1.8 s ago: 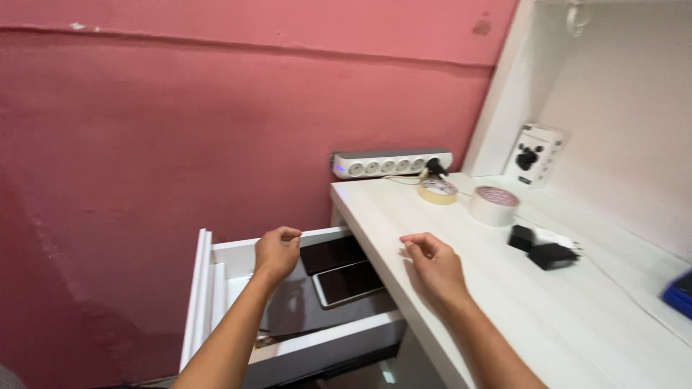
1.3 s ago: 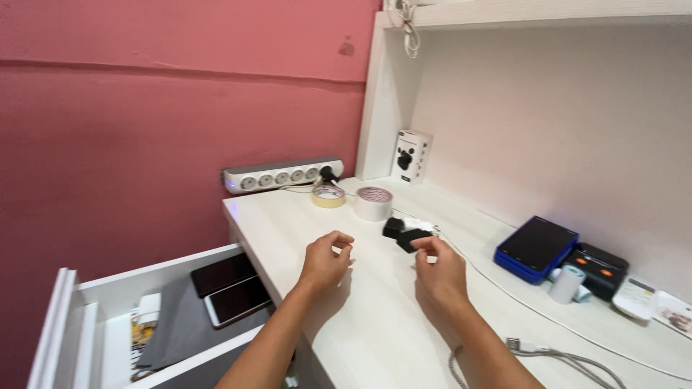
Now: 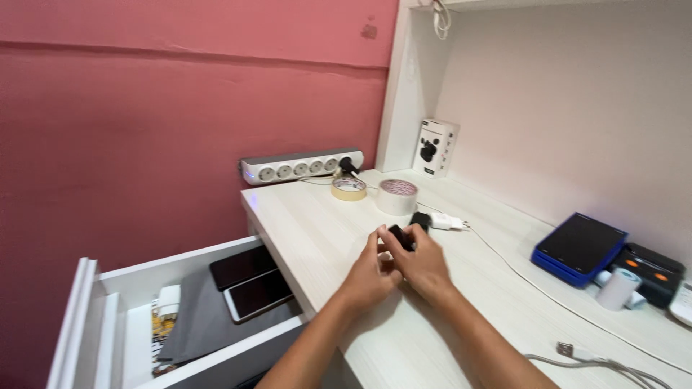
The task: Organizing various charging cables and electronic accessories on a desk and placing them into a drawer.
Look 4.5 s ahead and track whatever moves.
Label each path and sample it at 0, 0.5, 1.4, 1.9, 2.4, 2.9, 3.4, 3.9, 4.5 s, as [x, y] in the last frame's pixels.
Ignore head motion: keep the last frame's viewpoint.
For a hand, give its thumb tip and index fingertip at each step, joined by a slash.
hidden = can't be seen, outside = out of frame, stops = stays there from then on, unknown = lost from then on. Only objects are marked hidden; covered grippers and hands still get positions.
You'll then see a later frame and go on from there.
large black charger: [400, 239] [205, 246] [157, 323] [174, 326] [168, 322] [150, 336] stops
small black charger: [421, 220] [421, 220] [421, 220] [421, 220] [421, 220] [421, 220] [421, 220] [409, 221] [396, 223]
left hand: [402, 274]/[386, 232] [222, 250]/[219, 242] [162, 332]/[145, 337] [176, 335]/[157, 334] [159, 334]/[155, 334] [188, 258]/[193, 245] [368, 235]/[358, 221] [425, 227]/[395, 211] [401, 225]/[388, 222]
right hand: [381, 232]/[394, 243] [218, 243]/[227, 248] [149, 346]/[155, 342] [174, 331]/[182, 327] [176, 314]/[172, 317] [294, 230]/[287, 228] [444, 242]/[439, 237] [438, 237]/[433, 228] [443, 233]/[436, 231]

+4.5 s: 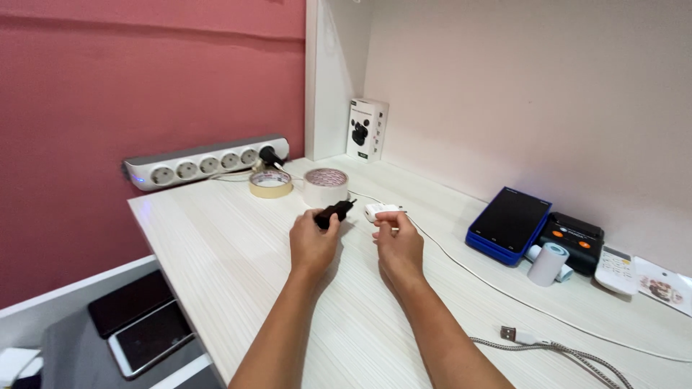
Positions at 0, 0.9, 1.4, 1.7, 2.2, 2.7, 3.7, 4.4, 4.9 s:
small black charger: [333, 213] outside outside outside outside stops
long white charger: [383, 212] [383, 212] [383, 212] [383, 212] [383, 212] [383, 212] [383, 212] [383, 212] [360, 212]
square white charger: [16, 364] [16, 364] [16, 364] [4, 366] outside [11, 358] hidden outside outside
left hand: [336, 216]/[321, 213] outside outside [9, 363]/outside [15, 368]/outside outside/[18, 358] outside [257, 240]/[246, 223] [253, 241]/[260, 238]
right hand: [384, 221]/[376, 219] outside/[2, 330] outside [54, 378]/[60, 369] [67, 384]/[82, 378] [57, 380]/[71, 375] [50, 320]/[38, 319] [347, 235]/[345, 222] [353, 231]/[358, 207]

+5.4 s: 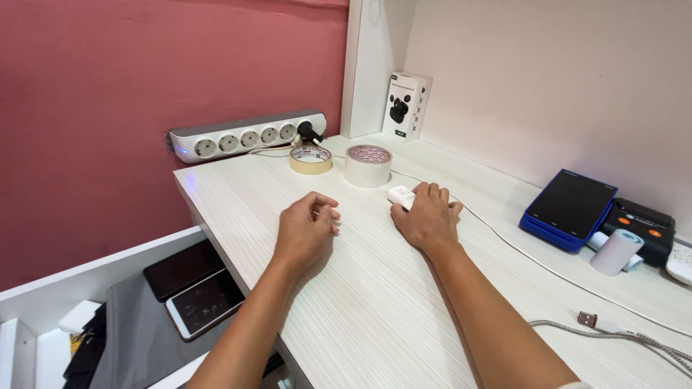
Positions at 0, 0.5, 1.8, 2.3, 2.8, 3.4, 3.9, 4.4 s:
long white charger: [402, 197] [294, 212] [88, 329] [99, 331] [109, 341] stops
left hand: [328, 208]/[336, 208] [292, 204]/[291, 203] [84, 336]/[71, 330] [93, 335]/[85, 329] [97, 341]/[92, 336] [76, 296]/[86, 289] [307, 249]/[310, 231] [543, 286]/[547, 271]
right hand: [395, 210]/[418, 196] [285, 232]/[297, 210] [125, 351]/[86, 350] [113, 342]/[115, 338] [119, 331]/[116, 333] [123, 304]/[117, 307] [340, 215]/[323, 218] [595, 237]/[575, 240]

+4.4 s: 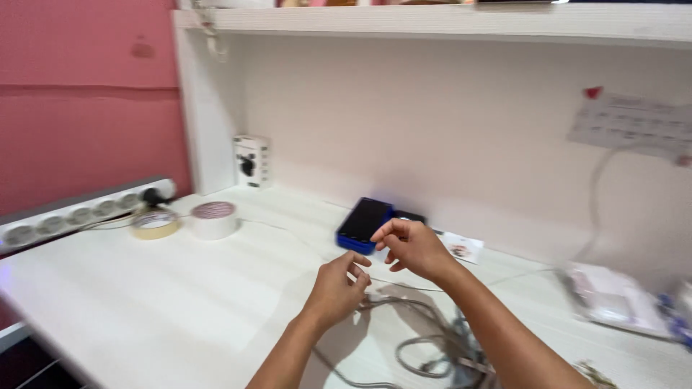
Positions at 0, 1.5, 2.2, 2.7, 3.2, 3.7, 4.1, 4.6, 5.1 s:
bundled blue cable: [463, 344] [469, 278] [451, 240] [263, 265] outside outside outside outside outside
left hand: [364, 277]/[368, 266] [466, 327]/[439, 260] [400, 244]/[399, 248] [275, 250]/[288, 254] outside/[51, 319] outside outside outside outside
right hand: [385, 236]/[377, 241] [449, 237]/[450, 246] [440, 187]/[432, 203] [272, 203]/[255, 214] [112, 265]/[103, 276] outside outside outside outside

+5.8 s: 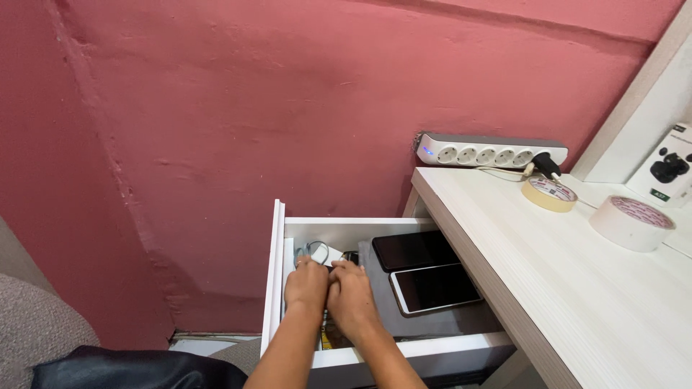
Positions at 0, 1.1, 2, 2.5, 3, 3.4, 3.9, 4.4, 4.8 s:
bundled blue cable: [309, 254] outside stops
left hand: [315, 282]/[314, 276] outside outside outside outside outside outside unknown
right hand: [339, 283]/[329, 286] outside unknown

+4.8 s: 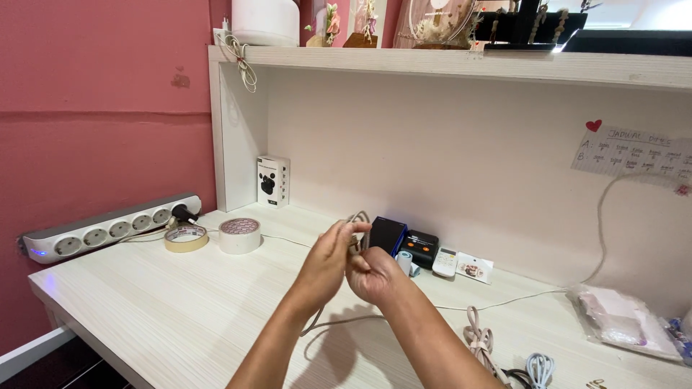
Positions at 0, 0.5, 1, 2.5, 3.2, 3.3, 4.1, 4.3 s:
grey braided cable: [355, 240] [326, 222] [316, 254] [287, 242] [227, 233] [208, 239] outside outside
left hand: [346, 226]/[370, 234] [309, 199]/[328, 212] [312, 224]/[309, 253] [270, 207]/[270, 228] [225, 202]/[253, 217] [208, 206]/[244, 219] outside outside
right hand: [351, 251]/[341, 245] [330, 226]/[297, 246] [338, 236]/[348, 255] [319, 238]/[327, 253] [244, 233]/[240, 229] [224, 240]/[222, 235] outside outside

